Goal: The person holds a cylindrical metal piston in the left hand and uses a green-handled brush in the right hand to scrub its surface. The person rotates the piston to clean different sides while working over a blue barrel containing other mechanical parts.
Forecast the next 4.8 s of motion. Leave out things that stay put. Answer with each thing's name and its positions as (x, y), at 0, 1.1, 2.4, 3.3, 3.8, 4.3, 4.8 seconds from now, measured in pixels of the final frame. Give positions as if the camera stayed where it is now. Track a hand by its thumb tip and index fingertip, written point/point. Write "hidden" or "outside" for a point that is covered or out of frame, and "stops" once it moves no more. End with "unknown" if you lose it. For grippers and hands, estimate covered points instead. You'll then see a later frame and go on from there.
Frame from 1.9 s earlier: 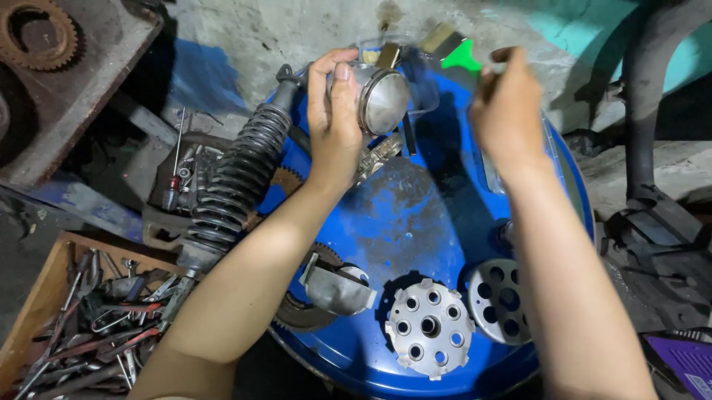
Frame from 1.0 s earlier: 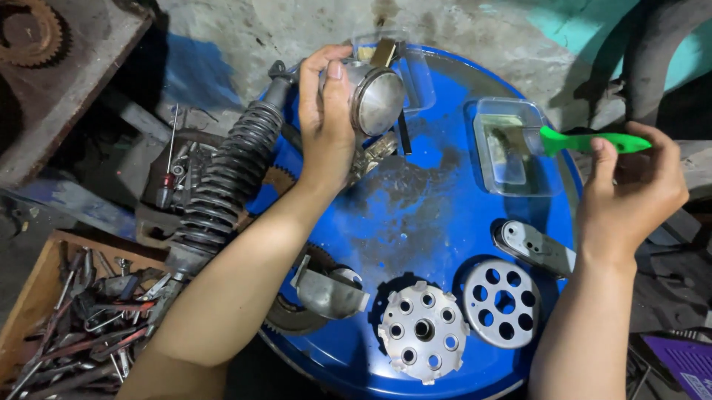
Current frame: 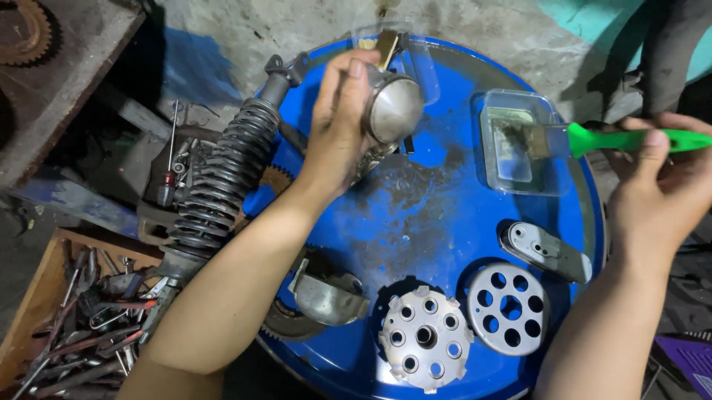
cylindrical metal piston: (387, 106) (422, 145) (419, 136) stops
green-handled paintbrush: (595, 140) (557, 148) (530, 176) (564, 155) (553, 175) (556, 159) (552, 147)
left hand: (359, 68)/(376, 62) (416, 101)/(441, 127) (388, 85)/(435, 104) (388, 88)/(435, 108) (386, 87)/(438, 109) (388, 87)/(435, 109) (403, 99)/(420, 106)
right hand: (659, 131)/(663, 124) (616, 154)/(676, 148) (586, 180)/(651, 171) (632, 163)/(633, 150) (611, 186)/(654, 186) (620, 177)/(664, 192) (611, 167)/(669, 182)

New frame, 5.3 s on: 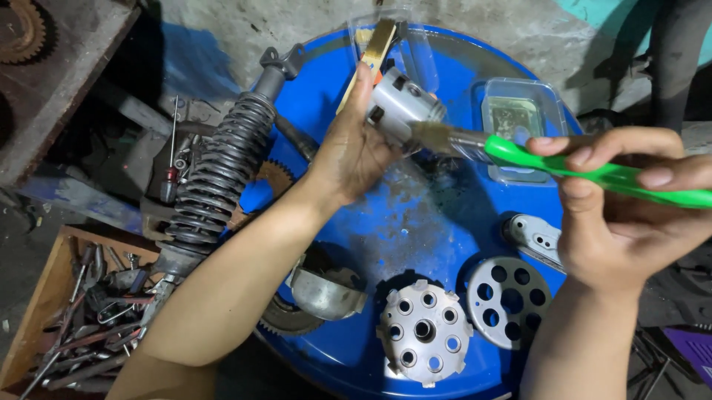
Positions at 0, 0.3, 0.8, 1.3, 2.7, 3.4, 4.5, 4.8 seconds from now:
cylindrical metal piston: (403, 110) (394, 116) (415, 132) (411, 129) (408, 129) (415, 130) (408, 130) (416, 134)
green-handled paintbrush: (528, 158) (529, 141) (533, 138) (547, 134) (523, 147) (506, 157) (545, 130) (520, 148)
left hand: (358, 69)/(394, 70) (339, 82)/(414, 79) (396, 94)/(442, 101) (403, 104)/(402, 92) (404, 99)/(429, 107) (411, 110)/(430, 103) (392, 95)/(421, 89) (398, 94)/(427, 87)
right hand: (579, 172)/(642, 177) (573, 159)/(645, 170) (589, 135)/(659, 139) (608, 127)/(669, 139) (586, 138)/(647, 139) (557, 149)/(627, 150) (606, 121)/(660, 133) (584, 163)/(652, 146)

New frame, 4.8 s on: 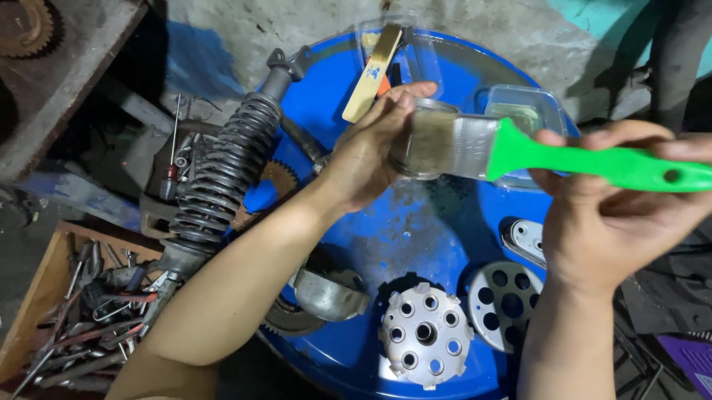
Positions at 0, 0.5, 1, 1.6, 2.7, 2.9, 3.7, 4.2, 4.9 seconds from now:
cylindrical metal piston: (423, 137) (416, 133) (418, 129) (416, 129) (429, 139) (428, 140) (418, 131) (409, 126) (413, 123)
green-handled paintbrush: (528, 153) (552, 144) (531, 144) (532, 146) (532, 135) (534, 134) (536, 145) (530, 144) (544, 134)
left hand: (406, 97)/(435, 91) (402, 98)/(428, 93) (415, 112)/(433, 91) (401, 97)/(431, 96) (406, 109)/(440, 106) (410, 113)/(445, 105) (417, 113)/(415, 98) (398, 91)/(402, 96) (408, 101)/(418, 89)
right hand: (591, 169)/(659, 154) (619, 151)/(649, 141) (582, 154)/(655, 153) (587, 158)/(659, 158) (587, 143)/(654, 135) (594, 144)/(663, 135) (600, 140)/(661, 144) (592, 142)/(653, 151) (603, 136)/(656, 149)

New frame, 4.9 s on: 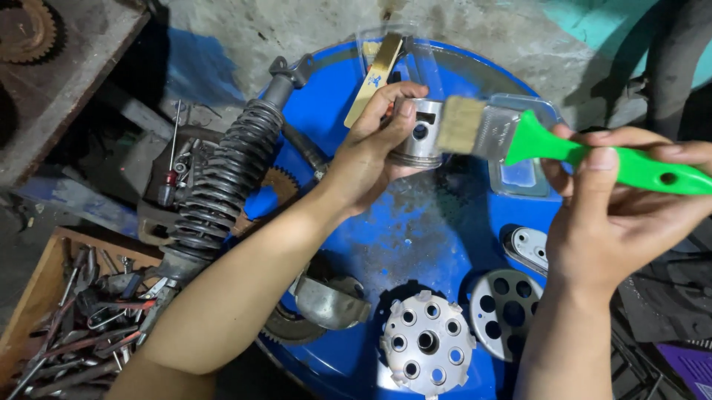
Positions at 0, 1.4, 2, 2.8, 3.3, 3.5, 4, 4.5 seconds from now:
green-handled paintbrush: (547, 144) (509, 161) (533, 154) (533, 155) (531, 155) (519, 160) (532, 152) (533, 151)
left hand: (412, 111)/(422, 99) (404, 104)/(410, 99) (422, 117)/(420, 80) (396, 94)/(429, 100) (422, 121)/(423, 105) (382, 89)/(427, 87) (406, 102)/(411, 81) (401, 101)/(405, 87)
right hand: (606, 147)/(659, 160) (555, 167)/(615, 182) (585, 161)/(655, 184) (590, 160)/(659, 183) (586, 161)/(651, 180) (570, 163)/(634, 181) (574, 159)/(642, 181) (583, 155)/(649, 175)

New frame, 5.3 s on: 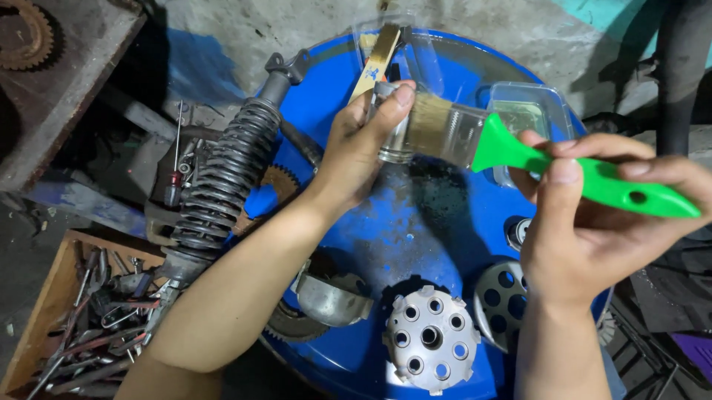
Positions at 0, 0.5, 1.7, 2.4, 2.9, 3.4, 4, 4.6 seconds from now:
green-handled paintbrush: (512, 150) (515, 148) (507, 149) (513, 141) (513, 137) (501, 143) (523, 135) (534, 131)
left hand: (406, 94)/(416, 83) (360, 78)/(404, 79) (374, 81)/(407, 75) (372, 75)/(419, 91) (396, 89)/(409, 87) (376, 86)/(422, 90) (391, 84)/(421, 99) (377, 82)/(419, 81)
right hand: (567, 157)/(637, 177) (568, 151)/(633, 170) (554, 162)/(627, 164) (558, 150)/(630, 153) (560, 144)/(630, 147) (546, 141)/(607, 142) (575, 137)/(637, 138) (590, 139)/(649, 143)

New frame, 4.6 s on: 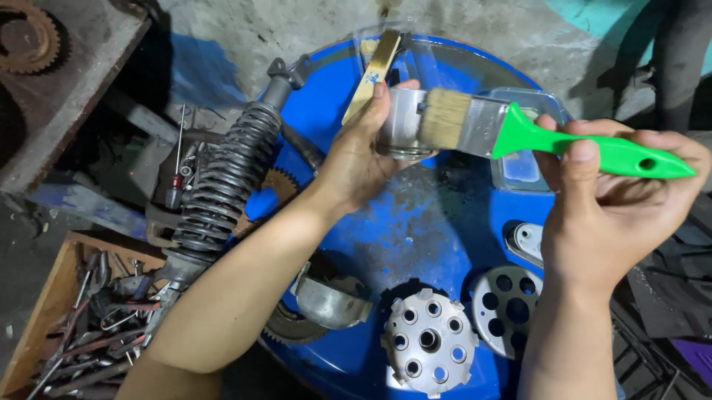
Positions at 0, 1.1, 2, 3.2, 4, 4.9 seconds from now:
cylindrical metal piston: (405, 123) (409, 127) (416, 133) (404, 122) (416, 127) (413, 121)
green-handled paintbrush: (531, 136) (513, 144) (520, 146) (538, 137) (530, 142) (547, 138)
left hand: (378, 86)/(419, 85) (382, 92)/(422, 90) (400, 109)/(435, 99) (402, 108)/(412, 95) (407, 113)/(430, 94) (381, 93)/(420, 87)
right hand: (585, 143)/(643, 148) (567, 153)/(627, 150) (578, 145)/(634, 147) (600, 138)/(653, 145) (592, 137)/(647, 145) (606, 134)/(659, 144)

